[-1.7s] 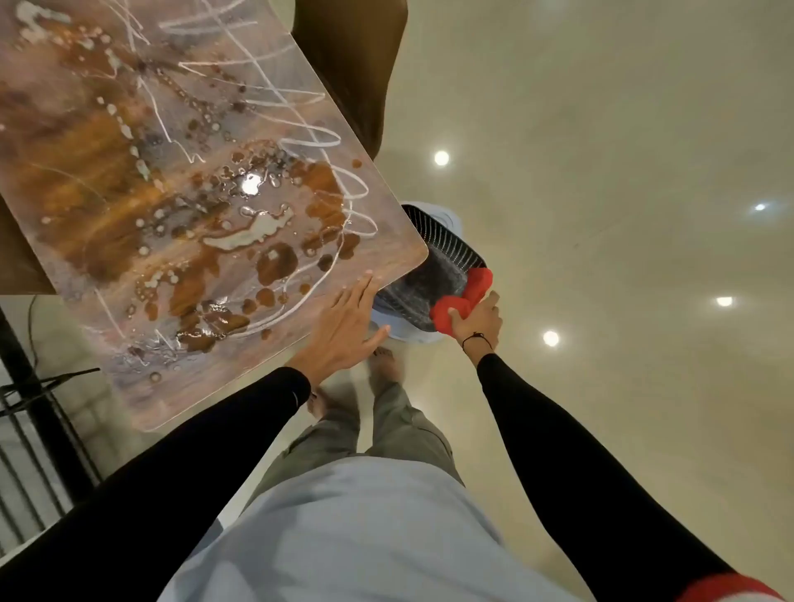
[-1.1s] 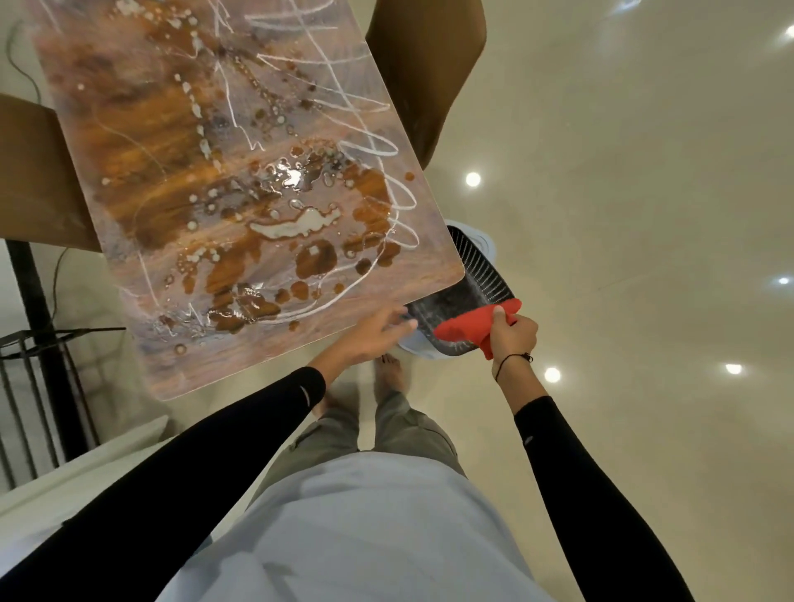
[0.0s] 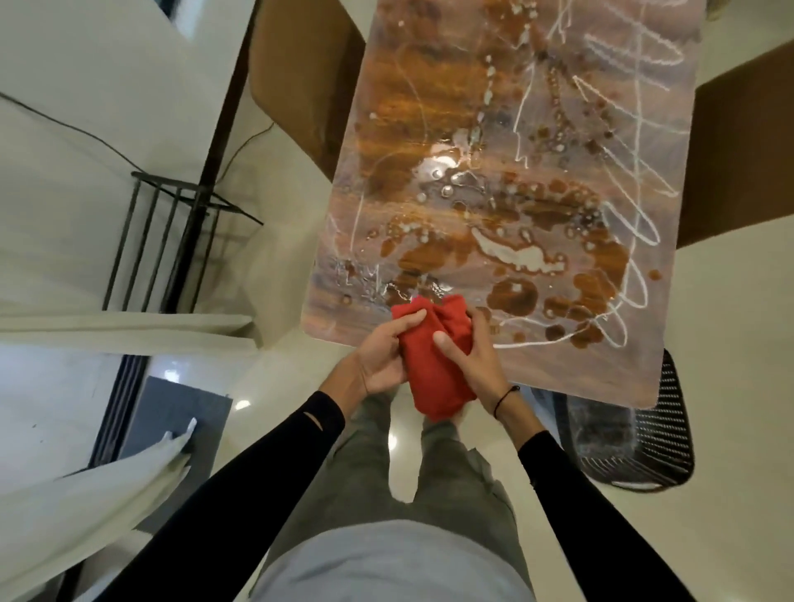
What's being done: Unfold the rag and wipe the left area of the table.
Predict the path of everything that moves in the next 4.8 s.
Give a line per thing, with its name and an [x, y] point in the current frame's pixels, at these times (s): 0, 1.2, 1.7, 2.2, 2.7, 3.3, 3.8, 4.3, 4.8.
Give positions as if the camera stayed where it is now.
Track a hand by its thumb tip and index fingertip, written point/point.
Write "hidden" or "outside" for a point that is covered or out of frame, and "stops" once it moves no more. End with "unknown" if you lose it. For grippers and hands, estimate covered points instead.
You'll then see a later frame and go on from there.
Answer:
red cloth rag: [435, 355] [399, 284] [358, 282] [344, 284] [337, 292] [349, 317] [367, 319] [393, 303] [371, 273]
left hand: [429, 317]/[450, 327] [309, 261]/[336, 269] [304, 268]/[336, 278] [275, 262]/[331, 277] [266, 263]/[325, 282] [265, 264]/[323, 281] [275, 256]/[324, 276] [285, 258]/[325, 274] [290, 264]/[325, 272]
right hand: [430, 336]/[450, 309] [368, 280]/[373, 243] [331, 292]/[313, 262] [318, 304]/[297, 280] [308, 318]/[289, 296] [328, 343]/[301, 324] [356, 343]/[322, 332] [373, 317]/[353, 294] [349, 277]/[336, 252]

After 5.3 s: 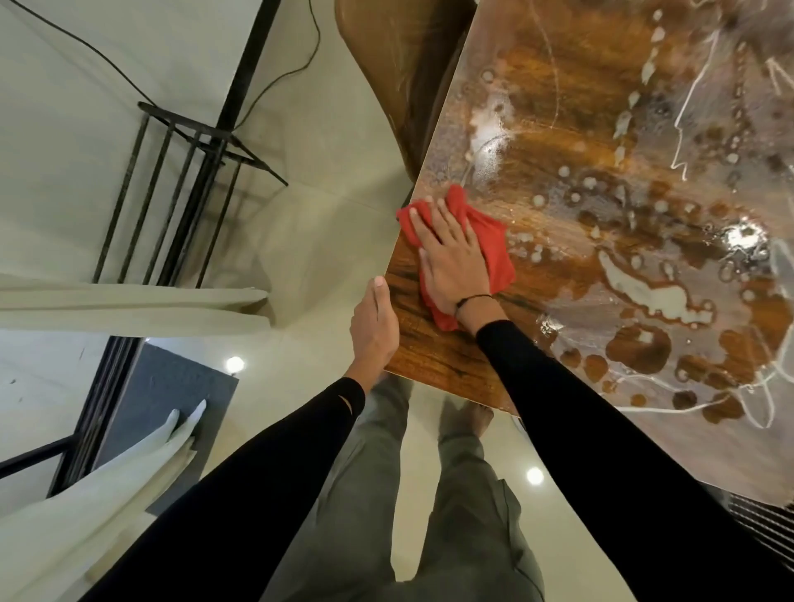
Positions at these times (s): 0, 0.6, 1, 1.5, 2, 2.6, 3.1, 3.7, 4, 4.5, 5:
red cloth rag: [457, 253] [490, 315] [527, 330] [585, 349] [621, 348] [568, 378] [576, 368] [612, 388] [676, 342] [678, 324] [622, 310]
left hand: [377, 278]/[393, 289] [388, 275]/[389, 278] [456, 293]/[448, 249] [466, 309]/[455, 254] [486, 303]/[481, 260] [498, 291]/[509, 258] [499, 293]/[508, 259] [550, 321]/[555, 282] [556, 334]/[561, 290] [554, 334]/[560, 286] [551, 336]/[548, 295]
right hand: [424, 243]/[418, 203] [458, 321]/[439, 285] [493, 330]/[482, 291] [549, 339]/[545, 298] [579, 327]/[595, 285] [525, 363]/[545, 318] [542, 348]/[560, 306] [576, 375]/[583, 333] [652, 315]/[683, 277] [650, 301]/[671, 258] [593, 299]/[589, 254]

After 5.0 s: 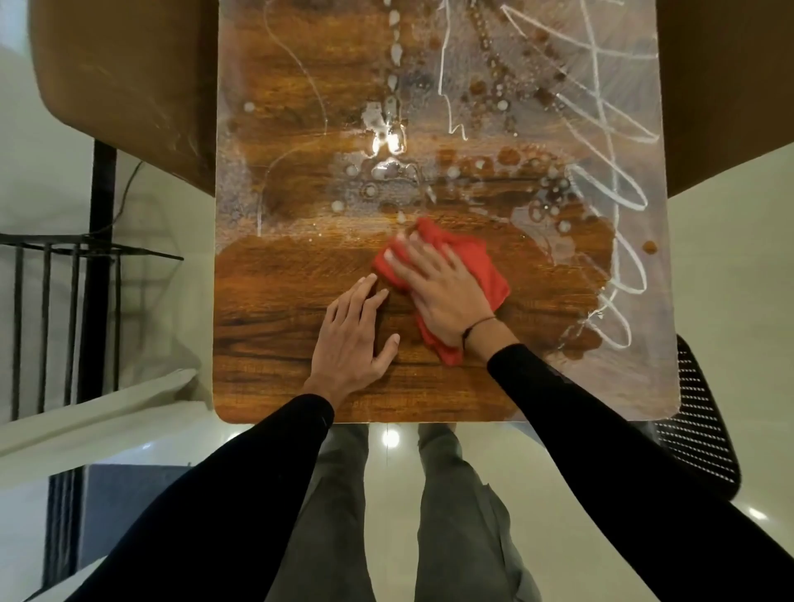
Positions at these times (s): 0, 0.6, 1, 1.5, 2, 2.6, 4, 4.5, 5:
red cloth rag: [443, 284] [508, 310] [531, 349] [590, 369] [539, 400] [635, 392] [635, 358] [662, 320] [645, 310]
left hand: [395, 331]/[379, 292] [397, 332]/[379, 301] [419, 331]/[406, 285] [451, 312]/[452, 273] [450, 309]/[453, 274] [530, 352]/[539, 311] stops
right hand: [413, 283]/[391, 242] [473, 307]/[463, 263] [489, 348]/[488, 299] [554, 356]/[552, 310] [510, 393]/[522, 346] [620, 374]/[666, 344] [604, 337]/[630, 294] [631, 296]/[656, 253] [614, 292]/[625, 247]

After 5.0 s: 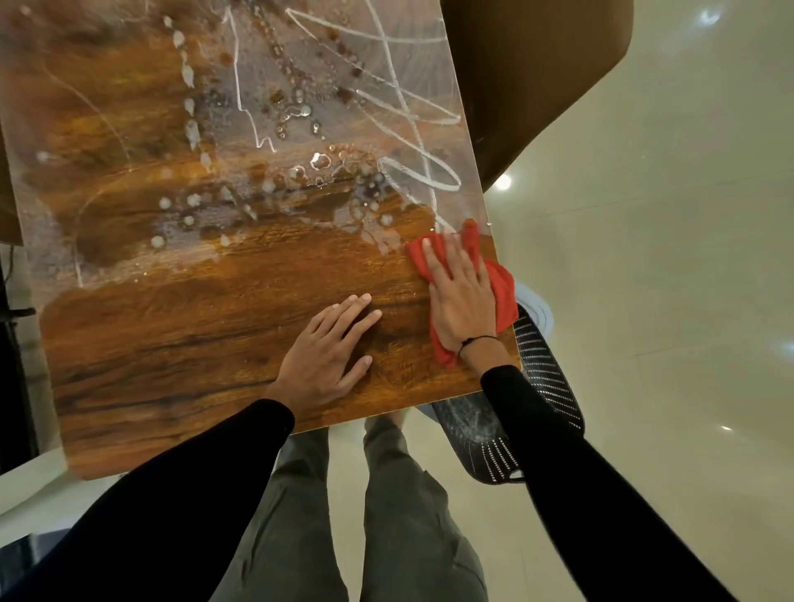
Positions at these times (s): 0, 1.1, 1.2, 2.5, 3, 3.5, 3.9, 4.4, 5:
red cloth rag: [464, 289] [439, 260] [412, 265] [426, 368] [408, 389] [428, 358] [402, 366] [356, 306] [327, 319]
left hand: [372, 350]/[372, 306] [361, 342]/[341, 289] [356, 335]/[326, 283] [324, 317]/[304, 276] [322, 316]/[301, 276] [300, 314]/[292, 278] [238, 343]/[237, 314] [231, 367]/[222, 326] [198, 357]/[189, 320]
right hand: [434, 277]/[435, 233] [402, 249]/[398, 204] [378, 263]/[365, 217] [411, 393]/[370, 374] [396, 424]/[351, 407] [426, 334]/[421, 314] [402, 366]/[426, 317] [324, 307]/[342, 261] [306, 330]/[300, 285]

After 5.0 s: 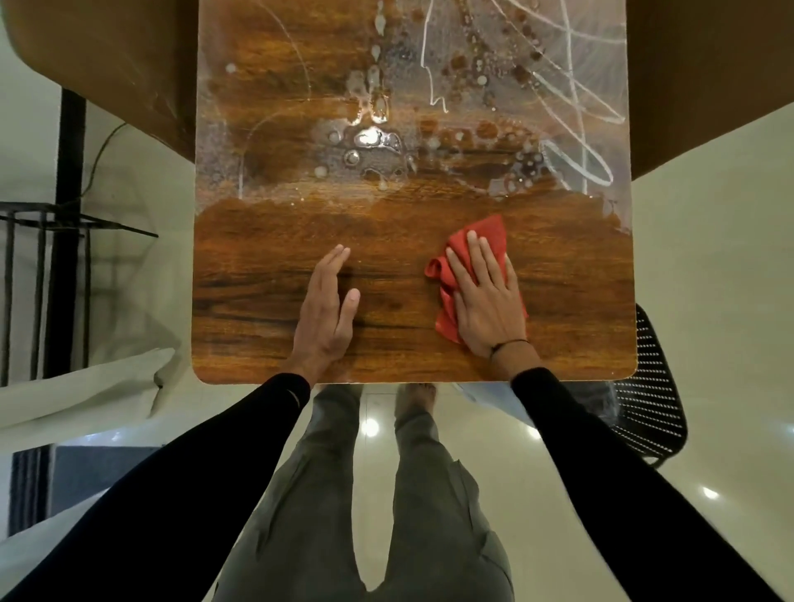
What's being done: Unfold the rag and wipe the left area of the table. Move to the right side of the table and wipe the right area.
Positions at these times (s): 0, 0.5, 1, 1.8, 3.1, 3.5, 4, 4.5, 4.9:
red cloth rag: [475, 278] [383, 338] [306, 360] [386, 363] [530, 403] [605, 418] [703, 308] [640, 348] [643, 294]
left hand: [353, 286]/[345, 251] [229, 282]/[214, 261] [193, 292]/[210, 307] [174, 293]/[215, 302] [394, 491]/[401, 493] [522, 528]/[527, 528] [640, 409]/[638, 408] [616, 430]/[622, 426] [641, 422]/[644, 414]
right hand: [452, 284]/[455, 241] [380, 361]/[356, 319] [307, 400]/[265, 353] [408, 398]/[374, 389] [539, 361]/[534, 387] [621, 371]/[606, 399] [704, 270]/[727, 288] [644, 337]/[608, 358] [675, 303]/[650, 325]

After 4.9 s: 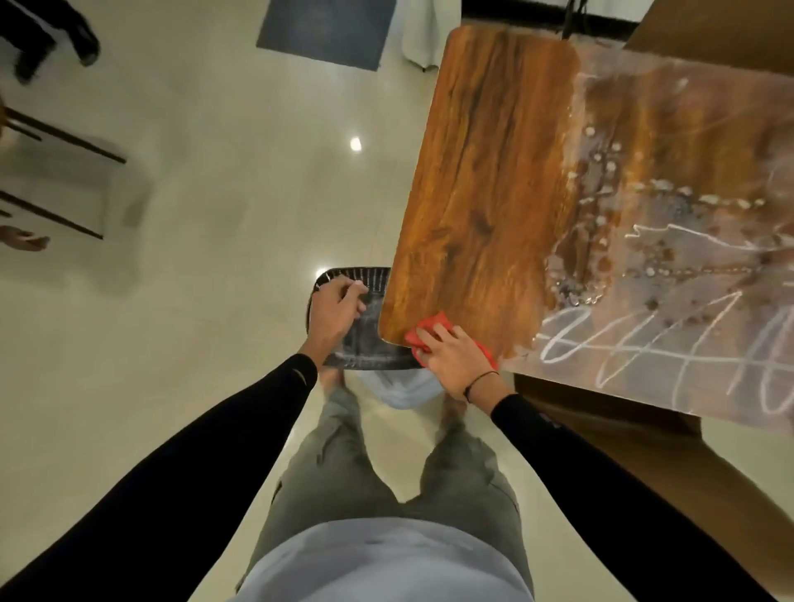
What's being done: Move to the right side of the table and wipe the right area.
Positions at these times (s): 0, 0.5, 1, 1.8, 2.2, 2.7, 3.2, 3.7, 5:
red cloth rag: [447, 341] [543, 352] [569, 323] [576, 260] [540, 294] [526, 307] [526, 337] [559, 339] [524, 300]
left hand: [358, 287]/[361, 297] [436, 315]/[438, 320] [456, 315]/[456, 321] [509, 279]/[507, 261] [499, 284]/[503, 257] [494, 283]/[502, 256] [487, 286]/[502, 256] [483, 287]/[501, 258] [518, 311]/[496, 253]
right hand: [435, 361]/[419, 347] [550, 337]/[530, 332] [583, 327]/[576, 287] [558, 273]/[565, 238] [521, 304]/[515, 268] [504, 327]/[511, 284] [519, 355]/[507, 318] [556, 356]/[541, 319] [526, 317]/[500, 291]

